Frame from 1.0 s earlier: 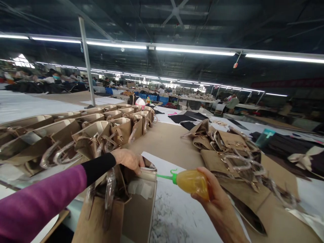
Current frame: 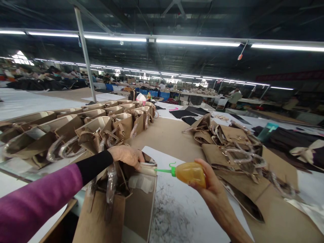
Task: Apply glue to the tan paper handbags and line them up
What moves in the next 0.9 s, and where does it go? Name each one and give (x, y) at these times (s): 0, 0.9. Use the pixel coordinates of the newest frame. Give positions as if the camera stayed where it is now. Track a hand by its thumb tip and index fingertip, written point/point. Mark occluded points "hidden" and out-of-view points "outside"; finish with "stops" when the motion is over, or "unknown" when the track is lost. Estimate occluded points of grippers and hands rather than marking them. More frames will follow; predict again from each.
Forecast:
glue squeeze bottle with green nozzle: (189, 173) (186, 204)
tan handbag with wrapped handles: (122, 199) (121, 214)
right hand: (191, 178)/(195, 162) (188, 210)/(187, 187)

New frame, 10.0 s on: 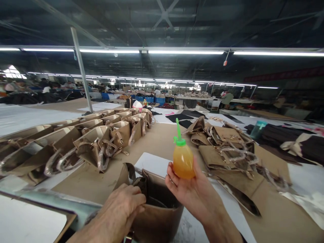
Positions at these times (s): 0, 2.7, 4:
glue squeeze bottle with green nozzle: (183, 161) (175, 158) (186, 180)
tan handbag with wrapped handles: (152, 206) (150, 188) (112, 218)
left hand: (142, 204)/(140, 209) (149, 175)/(151, 174) (134, 201)/(132, 184)
right hand: (192, 157)/(179, 160) (183, 151)/(173, 157) (188, 189)/(189, 168)

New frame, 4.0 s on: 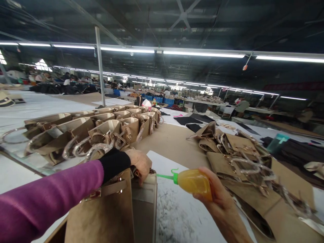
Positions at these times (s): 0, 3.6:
glue squeeze bottle with green nozzle: (193, 182) (184, 197)
tan handbag with wrapped handles: (119, 206) (116, 191)
left hand: (140, 194)/(139, 178) (135, 165)/(137, 166)
right hand: (195, 192)/(198, 171) (186, 199)/(187, 184)

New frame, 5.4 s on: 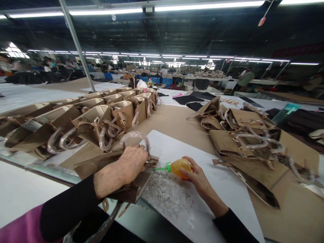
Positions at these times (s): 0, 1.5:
glue squeeze bottle with green nozzle: (180, 168) (175, 189)
right hand: (181, 167)/(182, 159) (177, 191)/(177, 175)

